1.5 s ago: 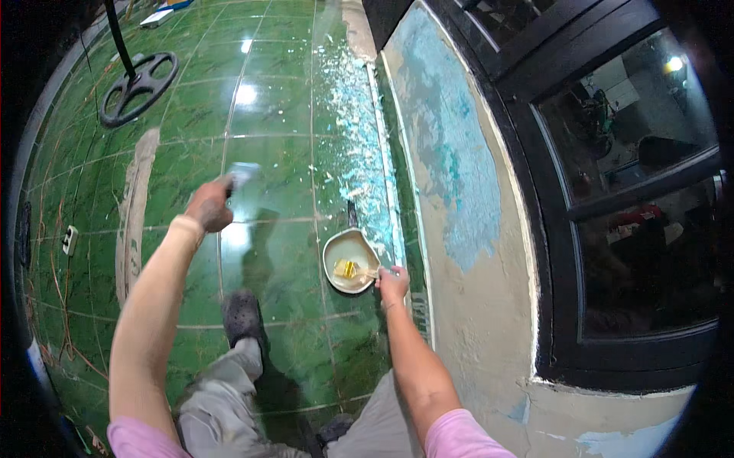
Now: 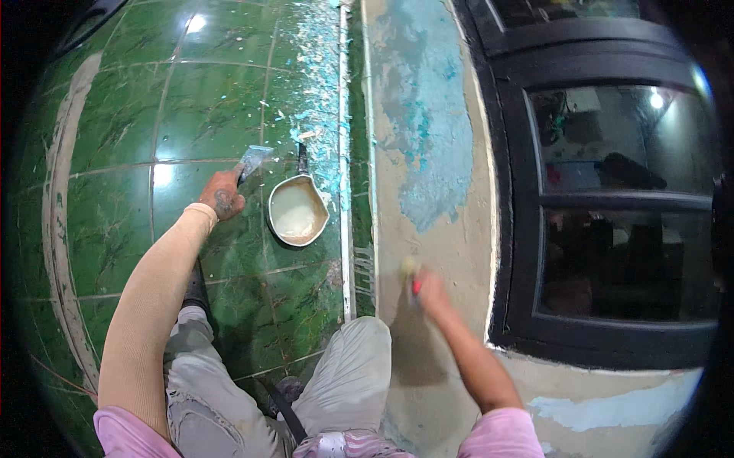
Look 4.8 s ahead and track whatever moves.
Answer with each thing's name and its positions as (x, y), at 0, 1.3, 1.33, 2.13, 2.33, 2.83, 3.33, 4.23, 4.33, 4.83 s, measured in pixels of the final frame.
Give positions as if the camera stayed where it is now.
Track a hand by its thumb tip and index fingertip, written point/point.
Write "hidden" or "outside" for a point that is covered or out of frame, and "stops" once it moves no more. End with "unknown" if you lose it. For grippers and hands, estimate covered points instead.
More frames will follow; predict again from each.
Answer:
metal scraper with dark handle: (248, 166) (190, 176) (191, 175) (200, 172) (193, 175) (166, 183) (170, 179) (186, 190) (193, 189) (190, 195)
paintbrush with red-tipped handle: (413, 277) (404, 136) (398, 153) (424, 150) (424, 116) (380, 113) (374, 164) (372, 209) (374, 261) (373, 231)
left hand: (235, 194)/(240, 166) (181, 216)/(181, 180) (179, 216)/(179, 180) (189, 212)/(189, 175) (182, 214)/(183, 177) (151, 224)/(152, 186) (156, 223)/(158, 184) (177, 229)/(178, 192) (179, 234)/(180, 195) (175, 242)/(176, 201)
right hand: (415, 277)/(416, 276) (399, 136)/(403, 137) (387, 151)/(392, 153) (429, 141)/(435, 146) (422, 114)/(428, 118) (377, 114)/(380, 109) (369, 171)/(372, 169) (376, 209)/(376, 208) (375, 251)/(372, 251) (373, 232)/(374, 229)

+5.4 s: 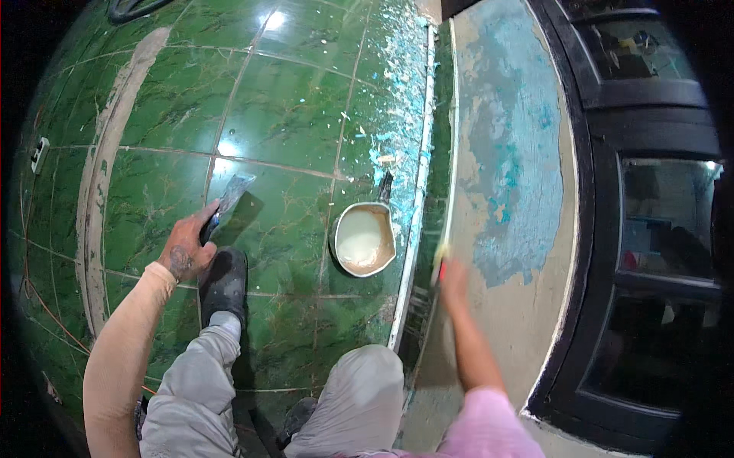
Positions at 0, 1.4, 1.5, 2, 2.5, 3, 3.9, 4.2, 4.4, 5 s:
metal scraper with dark handle: (226, 202) (411, 198) (465, 219) (450, 288) (453, 293) (449, 253) (446, 279) (449, 268) (448, 261) (448, 248)
paintbrush with red-tipped handle: (443, 261) (384, 248) stops
left hand: (207, 248)/(214, 202) (354, 240)/(403, 201) (409, 246)/(445, 219) (435, 320)/(443, 291) (443, 315)/(450, 286) (440, 286)/(450, 258) (434, 302)/(445, 271) (440, 294)/(447, 262) (437, 295)/(447, 265) (433, 289)/(444, 260)
right hand: (444, 258)/(443, 263) (572, 320)/(580, 310) (581, 299)/(594, 284) (547, 279)/(572, 244) (551, 286)/(578, 253) (549, 288)/(579, 254) (552, 290)/(580, 259) stops

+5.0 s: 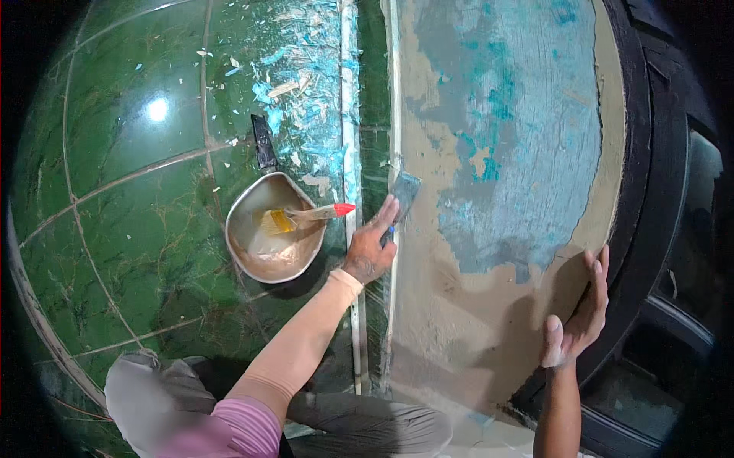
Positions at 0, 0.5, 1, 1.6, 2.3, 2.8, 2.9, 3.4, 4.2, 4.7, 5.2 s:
metal scraper with dark handle: (399, 200) (374, 223) (405, 210) (406, 200) (408, 177) (410, 180) (413, 178) (426, 207) (420, 136) (425, 155) (418, 129)
left hand: (386, 259)/(395, 219) (371, 260)/(376, 221) (394, 262)/(399, 221) (397, 246)/(404, 200) (402, 217)/(413, 177) (408, 227)/(415, 182) (408, 220)/(415, 179) (405, 243)/(420, 205) (410, 190)/(414, 157) (407, 190)/(412, 152) (407, 152)/(413, 113)
right hand: (550, 321)/(595, 265) (551, 316)/(593, 263) (552, 318)/(594, 265) (548, 320)/(593, 266) (551, 321)/(589, 264) (554, 315)/(590, 261) (555, 315)/(590, 262) (552, 312)/(585, 263) (540, 313)/(577, 272) stops

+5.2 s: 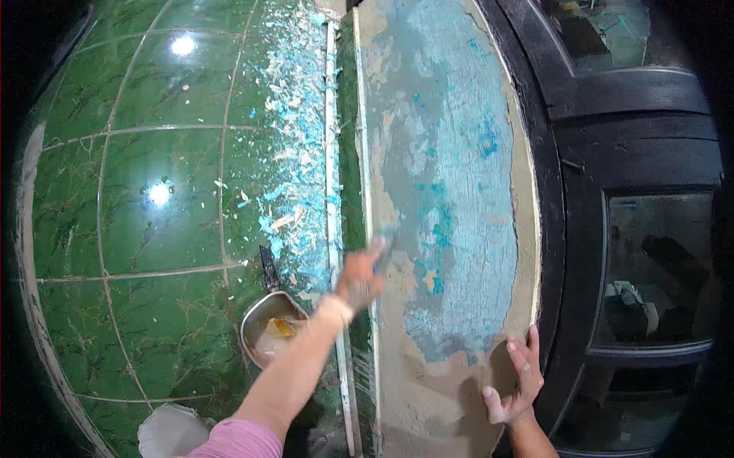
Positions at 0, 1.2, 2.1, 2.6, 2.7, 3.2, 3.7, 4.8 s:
metal scraper with dark handle: (382, 247) (375, 241) (378, 220) (381, 227) (383, 210) (389, 241) (418, 303) (428, 240)
left hand: (374, 268)/(378, 234) (357, 270)/(374, 234) (365, 247)/(376, 219) (371, 261)/(379, 230) (377, 258)/(383, 228) (386, 283)/(395, 254) (407, 331)/(414, 289) (419, 270)/(432, 236)

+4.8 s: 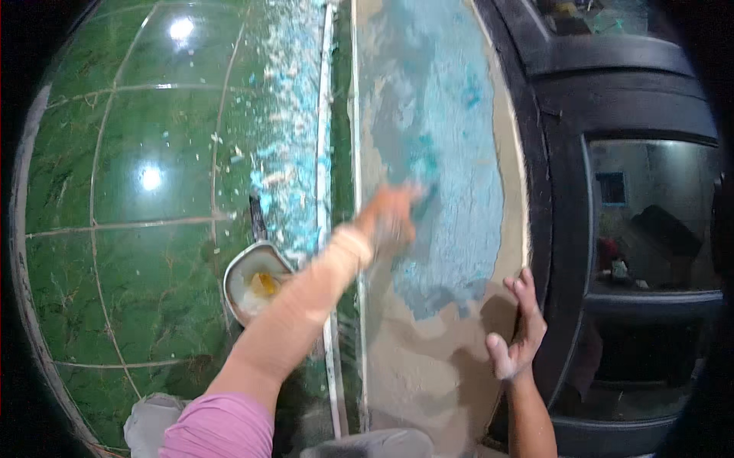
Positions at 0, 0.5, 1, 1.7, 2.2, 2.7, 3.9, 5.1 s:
metal scraper with dark handle: (417, 192) (425, 161) (418, 181) (447, 91) (392, 74) (383, 82) (400, 174) (270, 264)
left hand: (409, 221)/(422, 190) (408, 203)/(423, 176) (410, 200)/(428, 173) (438, 124)/(446, 112) (372, 100)/(391, 92) (358, 97)/(387, 83) (399, 175)/(403, 159) (259, 300)/(264, 261)
right hand: (491, 338)/(516, 285) (495, 335)/(520, 282) (490, 335)/(515, 282) (480, 341)/(504, 289) (479, 342)/(502, 290) (487, 343)/(505, 294) (475, 342)/(498, 294) (482, 323)/(512, 274)

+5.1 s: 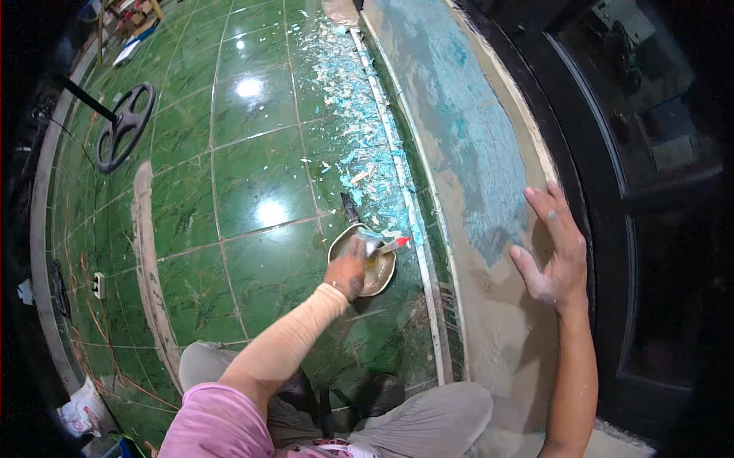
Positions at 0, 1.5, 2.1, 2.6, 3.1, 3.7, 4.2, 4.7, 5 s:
metal scraper with dark handle: (366, 243) (309, 267) (332, 267) (438, 280) (512, 309) (516, 328) (519, 321) (516, 313) (512, 317)
metal saucepan with black handle: (362, 261) (350, 267) (351, 274) stops
left hand: (360, 273)/(361, 241) (345, 276)/(343, 264) (324, 286)/(325, 276) (424, 323)/(432, 272) (496, 350)/(509, 303) (496, 350)/(504, 361) (499, 347)/(500, 365) (494, 345)/(499, 358) (493, 343)/(494, 361)
right hand: (521, 250)/(533, 192) (518, 241)/(531, 188) (518, 236)/(529, 191) (572, 330)/(589, 296) (554, 370)/(562, 350) (527, 317)/(525, 326) (530, 310)/(526, 318) (528, 300)/(523, 312) (524, 305)/(520, 315)

